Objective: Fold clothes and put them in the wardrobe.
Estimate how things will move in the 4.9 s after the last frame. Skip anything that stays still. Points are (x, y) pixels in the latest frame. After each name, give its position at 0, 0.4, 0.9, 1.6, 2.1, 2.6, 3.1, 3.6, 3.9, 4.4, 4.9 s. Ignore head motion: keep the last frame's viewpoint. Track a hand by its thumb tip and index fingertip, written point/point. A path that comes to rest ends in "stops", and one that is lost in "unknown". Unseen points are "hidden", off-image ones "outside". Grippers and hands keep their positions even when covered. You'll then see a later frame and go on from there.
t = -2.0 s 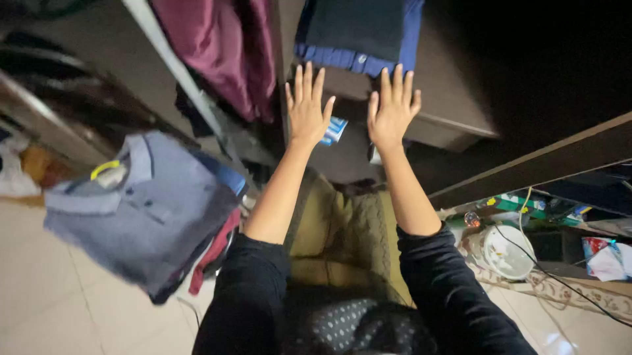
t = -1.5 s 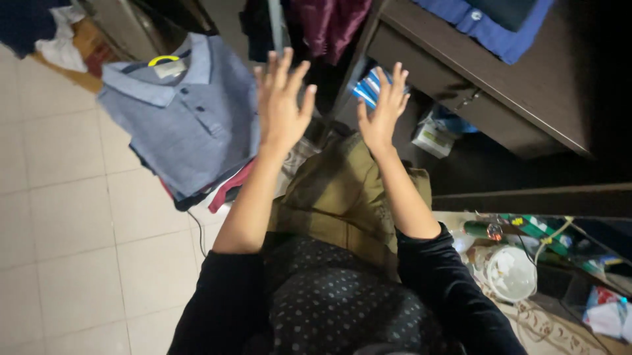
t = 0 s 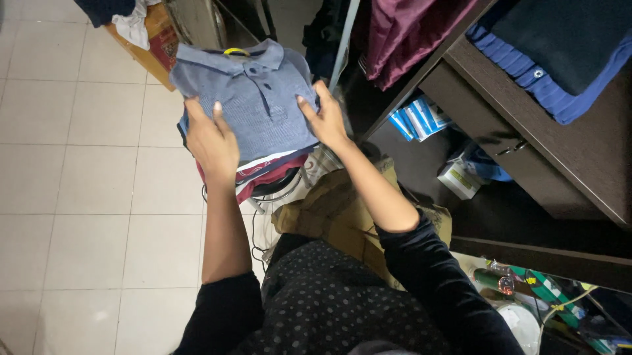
light blue polo shirt: (247, 105) (257, 96) (280, 74) (418, 126) (518, 197) (465, 193) (482, 210) (494, 218) (503, 214) (491, 229) (550, 248)
left hand: (215, 104)/(198, 94) (210, 84)/(192, 76) (229, 63)/(203, 57) (431, 158)/(439, 153) (472, 160)/(476, 144) (464, 159)/(471, 151) (502, 191)/(501, 148) (464, 196)/(468, 175) (488, 200)/(513, 176) (483, 255)/(521, 218) (484, 242)/(489, 220)
right hand: (298, 99)/(310, 97) (306, 85)/(319, 83) (352, 70)/(372, 42) (423, 180)/(480, 122) (528, 209)/(558, 191) (536, 210)/(528, 200) (530, 224)/(521, 203) (544, 239)/(539, 236) (574, 245)/(561, 238) (482, 230)/(526, 207) (616, 265)/outside

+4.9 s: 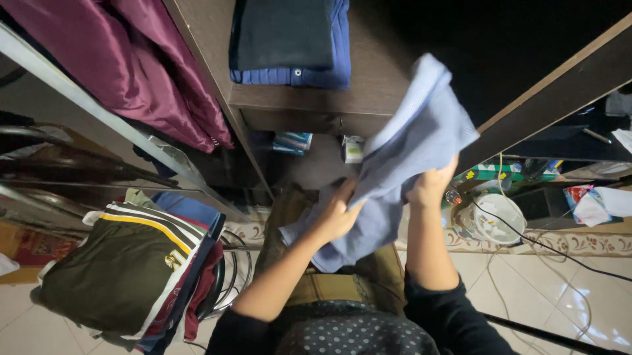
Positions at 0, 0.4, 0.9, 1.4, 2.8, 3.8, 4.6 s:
light blue polo shirt: (400, 168) (491, 157) (530, 220) (528, 237) (494, 223) (312, 209) (334, 218)
left hand: (366, 202)/(360, 181) (393, 212)/(399, 161) (485, 282)/(492, 242) (500, 307)/(516, 275) (455, 298)/(460, 293) (253, 230)/(245, 220) (314, 209)/(306, 190)
right hand: (428, 148)/(441, 125) (578, 155)/(585, 126) (585, 262)/(585, 234) outside/(631, 255) (538, 223)/(561, 174) (306, 166)/(305, 140) (369, 195)/(372, 184)

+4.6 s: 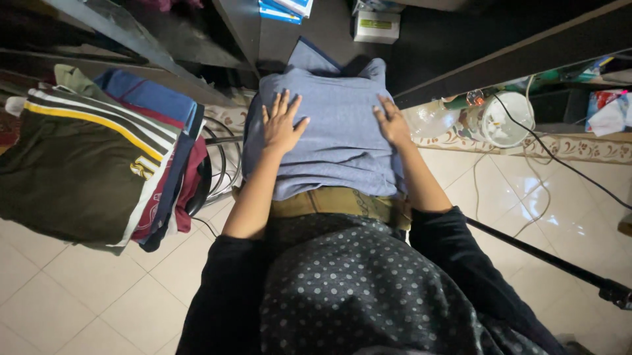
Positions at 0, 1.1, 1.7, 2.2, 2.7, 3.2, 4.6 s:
light blue polo shirt: (331, 133) (325, 126) (330, 137) (329, 155) (335, 148) (332, 146) (322, 139)
left hand: (309, 122)/(301, 96) (306, 165)/(291, 132) (296, 175)/(282, 169) (271, 192)/(263, 196) (327, 135)/(324, 114) (288, 117)/(271, 99) (301, 124)/(288, 104)
right hand: (375, 108)/(380, 94) (378, 128)/(371, 122) (402, 188)/(404, 187) (401, 230)/(402, 231) (358, 139)/(362, 119) (403, 128)/(410, 115) (345, 132)/(350, 110)

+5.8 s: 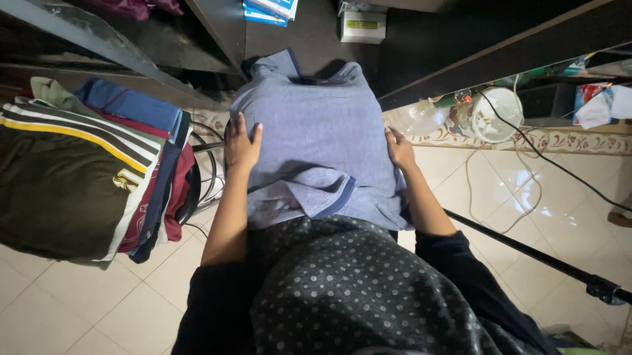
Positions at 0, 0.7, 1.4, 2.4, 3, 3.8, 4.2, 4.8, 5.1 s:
light blue polo shirt: (316, 143) (312, 138) (313, 133) (306, 120) (308, 133) (298, 137) (293, 136) (312, 135) (319, 131)
left hand: (262, 126)/(241, 110) (297, 165)/(300, 153) (276, 164)/(276, 137) (281, 185)/(279, 163) (257, 183)/(263, 179) (229, 189)/(219, 187) (233, 199)/(220, 193) (296, 145)/(288, 130) (361, 128)/(362, 112)
right hand: (385, 128)/(391, 122) (384, 151)/(386, 133) (407, 185)/(404, 175) (390, 176)/(390, 155) (416, 193)/(399, 177) (336, 175)/(332, 165) (303, 120)/(299, 85) (381, 130)/(373, 117) (403, 140)/(400, 123)

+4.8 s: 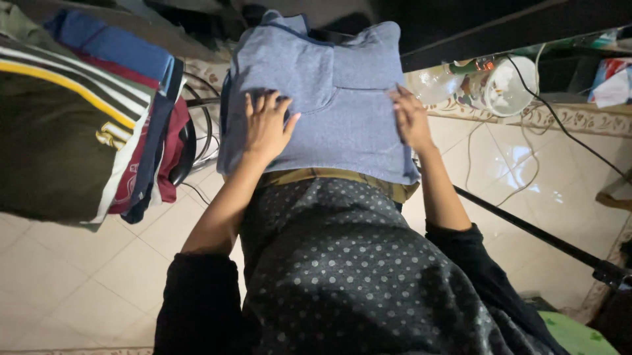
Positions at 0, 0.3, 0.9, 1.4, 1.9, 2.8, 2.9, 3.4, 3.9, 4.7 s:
light blue polo shirt: (318, 106) (325, 103) (325, 116) (328, 113) (324, 111) (297, 111) (295, 108) (283, 111) (277, 111) (282, 115)
left hand: (300, 117)/(292, 99) (371, 104)/(373, 86) (378, 92)/(368, 83) (355, 128)/(359, 107) (263, 112)/(246, 89) (244, 134)/(221, 116) (247, 136)/(222, 117) (218, 157)/(208, 156) (216, 160)/(204, 156) (214, 164)/(207, 151)
right hand: (392, 108)/(386, 93) (413, 120)/(412, 101) (428, 115)/(429, 106) (401, 132)/(406, 112) (406, 112)/(414, 94) (260, 139)/(241, 118) (250, 147)/(230, 129) (258, 93)/(238, 77) (236, 110)/(216, 96) (330, 125)/(331, 118)

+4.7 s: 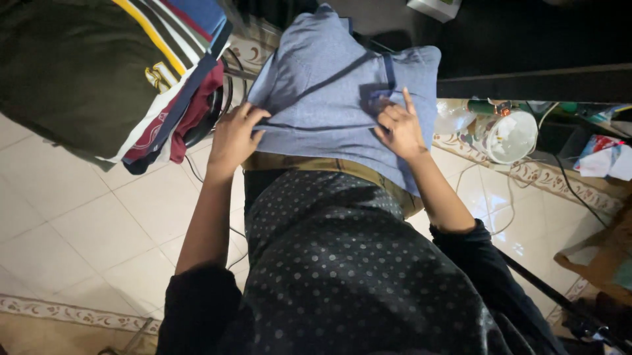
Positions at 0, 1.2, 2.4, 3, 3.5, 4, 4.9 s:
light blue polo shirt: (344, 104) (354, 100) (359, 101) (351, 102) (343, 100) (344, 103) (356, 109)
left hand: (266, 130)/(266, 115) (253, 134)/(256, 131) (339, 101)/(333, 90) (269, 134)/(264, 113) (252, 137)/(243, 132) (255, 139)/(258, 137) (317, 111)/(319, 103)
right hand: (378, 129)/(383, 122) (398, 167)/(389, 157) (383, 73)/(390, 68) (365, 105)/(378, 74) (350, 121)/(352, 93) (326, 156)/(322, 147) (433, 128)/(440, 116)

